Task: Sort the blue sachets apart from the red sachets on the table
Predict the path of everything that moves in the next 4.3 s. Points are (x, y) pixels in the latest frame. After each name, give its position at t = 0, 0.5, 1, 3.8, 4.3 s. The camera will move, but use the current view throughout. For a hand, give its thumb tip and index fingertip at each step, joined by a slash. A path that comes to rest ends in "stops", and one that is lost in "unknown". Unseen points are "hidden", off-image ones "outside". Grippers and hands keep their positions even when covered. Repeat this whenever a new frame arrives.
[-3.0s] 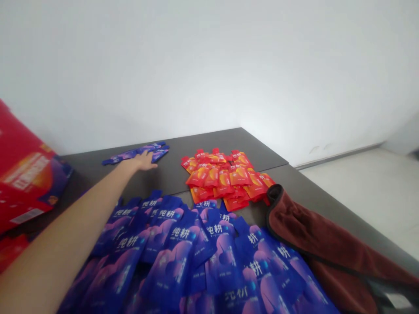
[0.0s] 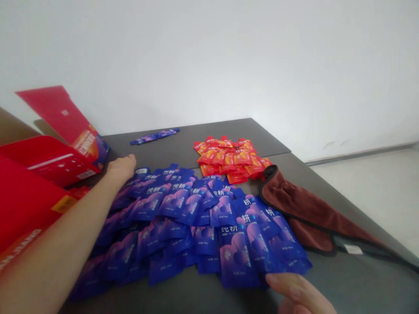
blue sachet: hidden (174, 173) (160, 190) hidden hidden
red sachet: (79, 192) hidden hidden (128, 182) (127, 217)
left hand: (146, 164)/(138, 163) (162, 193)/(177, 177) (169, 199)/(167, 177) (96, 283)/(107, 257) (97, 233)/(104, 214)

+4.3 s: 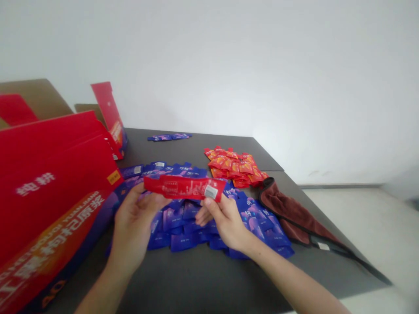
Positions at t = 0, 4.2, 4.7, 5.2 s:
blue sachet: (131, 172) (131, 172) (156, 179) (191, 188)
right hand: (204, 197)/(199, 205) (133, 171)/(127, 163) (126, 174)/(119, 173) (194, 181)/(191, 176)

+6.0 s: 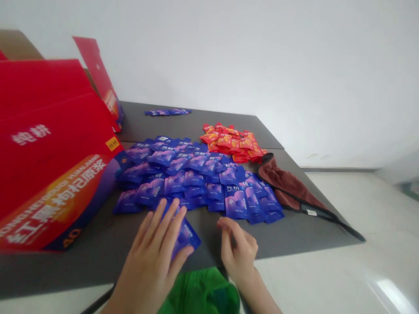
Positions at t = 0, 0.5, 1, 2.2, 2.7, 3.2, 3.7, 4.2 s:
blue sachet: (182, 234) (174, 249) (161, 142) (174, 150) hidden hidden hidden hidden
left hand: (191, 244)/(188, 210) (188, 278)/(199, 247) (159, 153)/(168, 135) (185, 150)/(180, 143) (189, 144)/(182, 133) (150, 222)/(134, 192) (165, 218)/(156, 191) (163, 219)/(161, 199)
right hand: (227, 228)/(218, 223) (237, 228)/(230, 224) (238, 234)/(230, 228) (243, 239)/(236, 233) (273, 230)/(266, 224) (285, 214)/(288, 207) (248, 225)/(251, 210) (243, 212)/(244, 195)

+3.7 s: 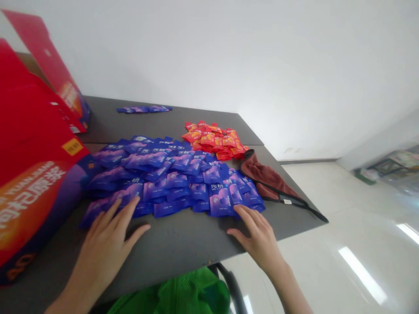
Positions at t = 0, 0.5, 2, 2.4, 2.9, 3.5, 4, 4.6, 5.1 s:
left hand: (144, 225)/(133, 197) (143, 227)/(139, 204) (116, 218)/(110, 205) (90, 228)/(92, 217) (98, 221)/(105, 208) (111, 203)/(111, 182) (136, 195)/(134, 174) (134, 145)/(130, 135) (139, 148)/(133, 142)
right hand: (232, 221)/(234, 206) (226, 208)/(227, 192) (252, 207)/(255, 196) (254, 206)/(252, 199) (159, 226)/(155, 216) (125, 222)/(131, 219) (162, 207)/(170, 211) (228, 173)/(225, 179) (254, 175)/(248, 178)

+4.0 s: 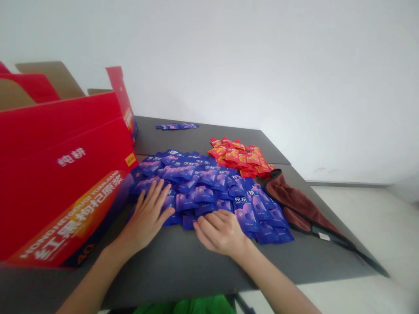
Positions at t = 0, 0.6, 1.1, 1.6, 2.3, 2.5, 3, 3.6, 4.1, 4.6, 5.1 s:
left hand: (171, 204)/(169, 184) (170, 158)/(168, 149) (173, 160)/(168, 155) (174, 163)/(165, 164) (178, 154)/(172, 152) unknown
right hand: (197, 220)/(201, 224) (259, 194)/(255, 200) (286, 199)/(279, 201) (287, 201)/(280, 204) (287, 193)/(278, 199) (252, 159)/(249, 160) (197, 165)/(191, 155) (213, 177)/(207, 174) (205, 205)/(203, 202) (229, 187)/(219, 178) (233, 186)/(226, 183)

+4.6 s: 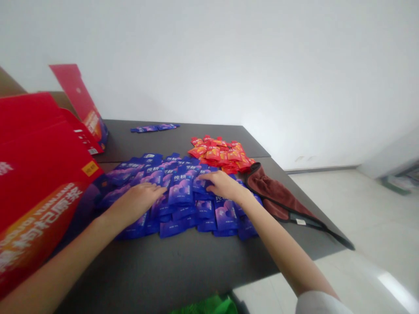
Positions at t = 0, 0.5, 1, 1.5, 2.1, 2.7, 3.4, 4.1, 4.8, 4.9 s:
left hand: (158, 195)/(166, 192) (164, 192)/(167, 189) (190, 202)/(189, 180) (175, 214)/(183, 196) (122, 202)/(150, 178) (152, 189)/(153, 174) (139, 187)/(144, 181) (159, 175)/(155, 166) (162, 177)/(160, 168) (162, 177)/(160, 168)
right hand: (209, 186)/(199, 179) (214, 185)/(207, 183) (206, 206)/(204, 181) (218, 197)/(208, 192) (215, 167)/(204, 158) (179, 196)/(183, 184) (190, 190)/(186, 186) (175, 176)/(176, 165) (213, 194)/(207, 183) (211, 193)/(206, 185)

